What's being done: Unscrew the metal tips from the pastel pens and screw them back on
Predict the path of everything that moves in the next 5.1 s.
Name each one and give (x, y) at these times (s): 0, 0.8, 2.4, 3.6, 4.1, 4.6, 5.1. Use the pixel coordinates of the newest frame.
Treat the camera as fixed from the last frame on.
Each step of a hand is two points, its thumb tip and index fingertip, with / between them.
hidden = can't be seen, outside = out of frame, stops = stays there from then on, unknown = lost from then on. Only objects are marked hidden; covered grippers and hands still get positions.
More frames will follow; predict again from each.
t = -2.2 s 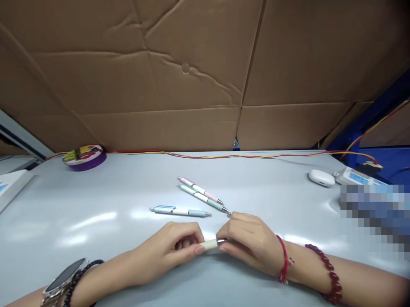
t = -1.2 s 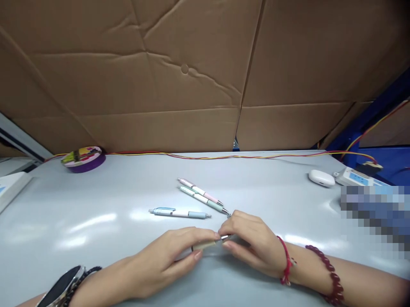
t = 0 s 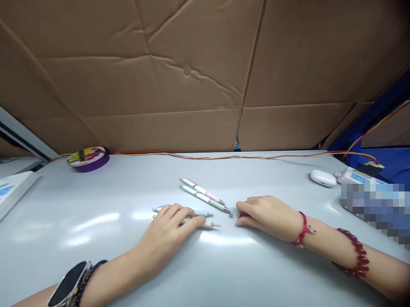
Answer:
cream pen: (191, 223) (186, 216) stops
mint green pen: (205, 199) (202, 199) (202, 240) (201, 234) (200, 229) (198, 230) (191, 230)
metal pen tip: (227, 211) hidden (233, 250) (221, 232) (220, 227) (224, 226) (221, 231)
left hand: (188, 222)/(203, 222) (199, 245)/(207, 250) (199, 242)/(204, 244) (196, 239)/(202, 237) (195, 235)/(204, 233) (193, 237)/(203, 233) (188, 237)/(213, 238)
right hand: (237, 219)/(249, 220) (217, 197)/(222, 203) (225, 249)/(238, 257) (222, 233)/(220, 234) (224, 227)/(220, 230) (228, 228)/(223, 228) (229, 234)/(226, 238)

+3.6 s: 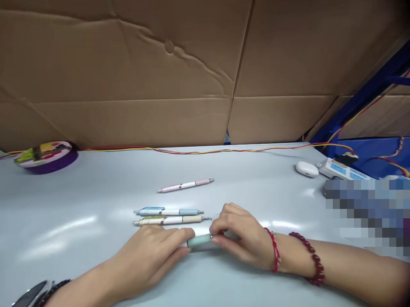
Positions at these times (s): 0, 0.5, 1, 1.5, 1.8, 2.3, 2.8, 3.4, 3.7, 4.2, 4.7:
mint green pen: (190, 243) (189, 238) (186, 238) (178, 241) (176, 245) (176, 244) (179, 247) (177, 248) (187, 248) (184, 245) (183, 237)
metal pen tip: (213, 236) (211, 231) (216, 229) (213, 236) (212, 244) (212, 246) (212, 248) (223, 193) (224, 203) stops
left hand: (185, 246)/(192, 241) (184, 242)/(194, 238) (181, 244)/(193, 238) (176, 246)/(204, 244) (175, 246)/(204, 239) (179, 245)/(205, 238) (181, 250)/(206, 243) (176, 249)/(204, 245) (185, 249)/(194, 242) (183, 243)/(191, 240) (177, 228)/(185, 229)
right hand: (215, 239)/(212, 239) (216, 232)/(211, 235) (220, 232)/(215, 233) (221, 239)/(219, 245) (221, 250)/(219, 259) (213, 256)/(209, 252) (220, 256)/(220, 259) (223, 195)/(218, 199) (229, 205)/(215, 199) (218, 249)/(214, 255) (211, 185)/(207, 181)

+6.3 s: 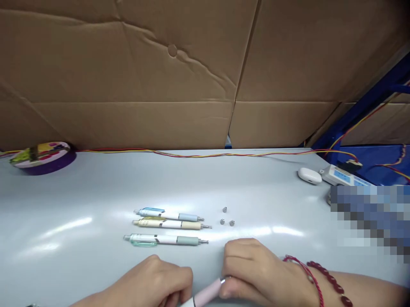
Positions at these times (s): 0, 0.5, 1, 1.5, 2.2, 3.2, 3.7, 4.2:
pink pen: (192, 303) (188, 296) (187, 298) (185, 294) (185, 294) (183, 288) (192, 291) outside
metal pen tip: (223, 281) (224, 276) (225, 280) (222, 273) (225, 269) (224, 270) (230, 288) (256, 254)
left hand: outside (194, 306)/outside (195, 303)/outside (194, 300)/outside (200, 300)/outside (195, 293)/(209, 254) outside/(225, 286) outside/(214, 285)
right hand: (225, 296)/(230, 287) (230, 302)/(233, 282) outside/(236, 287) (227, 282)/(234, 279) (230, 281)/(220, 274) (231, 274)/(225, 269) (237, 296)/(229, 288) (262, 243)/(262, 255)

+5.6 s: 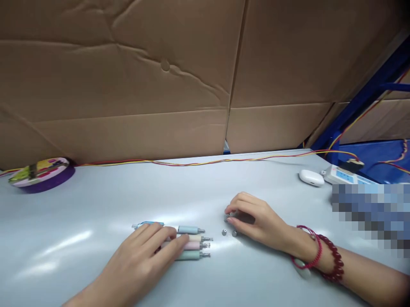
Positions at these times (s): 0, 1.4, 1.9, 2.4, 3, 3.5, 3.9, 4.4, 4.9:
pink pen: (186, 246) (174, 251) stops
metal pen tip: (229, 215) (242, 215) (238, 230) (231, 232) (232, 232) (228, 226) (239, 222) (243, 221) hidden
left hand: (176, 244)/(188, 240) (178, 262)/(191, 249) (173, 259)/(190, 256) (173, 257)/(191, 253) (173, 261)/(190, 258) (174, 261)/(191, 258) (179, 236)/(189, 228) (214, 209)/(220, 204) (225, 215)/(221, 212)
right hand: (232, 220)/(227, 218) (241, 220)/(238, 219) (240, 235)/(234, 234) (234, 237)/(227, 233) (235, 238)/(222, 222) (235, 228)/(228, 223) (231, 235)/(221, 210) (250, 223)/(233, 223) (245, 219)/(235, 224)

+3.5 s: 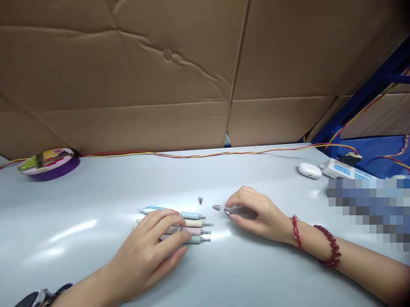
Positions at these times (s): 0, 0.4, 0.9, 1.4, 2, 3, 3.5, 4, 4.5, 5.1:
metal pen tip: (227, 212) (238, 209) (241, 208) hidden hidden hidden hidden hidden hidden hidden
left hand: (177, 241)/(192, 239) (182, 220)/(190, 213) (215, 196)/(219, 192) (225, 202)/(221, 200) (228, 197)/(226, 188) (196, 214)/(195, 206) (218, 203)/(219, 195) (241, 220)/(240, 212) (232, 214)/(231, 205) (230, 211)/(228, 200)
right hand: (234, 214)/(227, 209) (229, 220)/(220, 198) (247, 211)/(232, 210) (243, 206)/(233, 210) (244, 201)/(235, 198) (210, 216)/(206, 220) (245, 183)/(248, 185) (248, 179)/(241, 177) (228, 194)/(224, 187) (228, 198)/(223, 191)

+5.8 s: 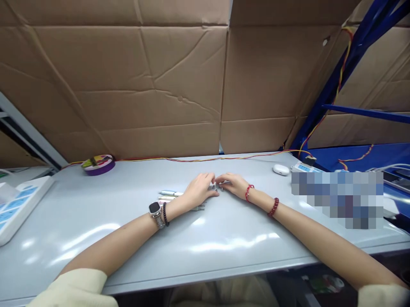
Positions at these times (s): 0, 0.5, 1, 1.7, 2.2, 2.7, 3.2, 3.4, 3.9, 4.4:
mint green pen: (197, 208) (197, 208) (197, 208) (197, 208) (188, 207) (189, 211) (192, 203) (191, 204) (193, 204) (191, 209)
metal pen tip: hidden hidden hidden hidden hidden hidden (219, 192) (218, 190) (213, 194) (208, 199)
left hand: (217, 188)/(216, 182) (213, 190)/(212, 186) (216, 191)/(215, 188) (212, 188)/(211, 184) (191, 211)/(193, 208) (193, 212)/(192, 215) (198, 200)/(197, 210) (198, 200)/(195, 212) (200, 197)/(203, 213) (199, 199)/(202, 218)
right hand: (217, 185)/(215, 184) (226, 189)/(218, 181) (221, 190)/(216, 188) (222, 193)/(216, 186) (229, 185)/(223, 180) (227, 187)/(221, 186) (223, 190)/(222, 193) (218, 191)/(221, 193) (213, 191)/(215, 196) (208, 201)/(207, 202)

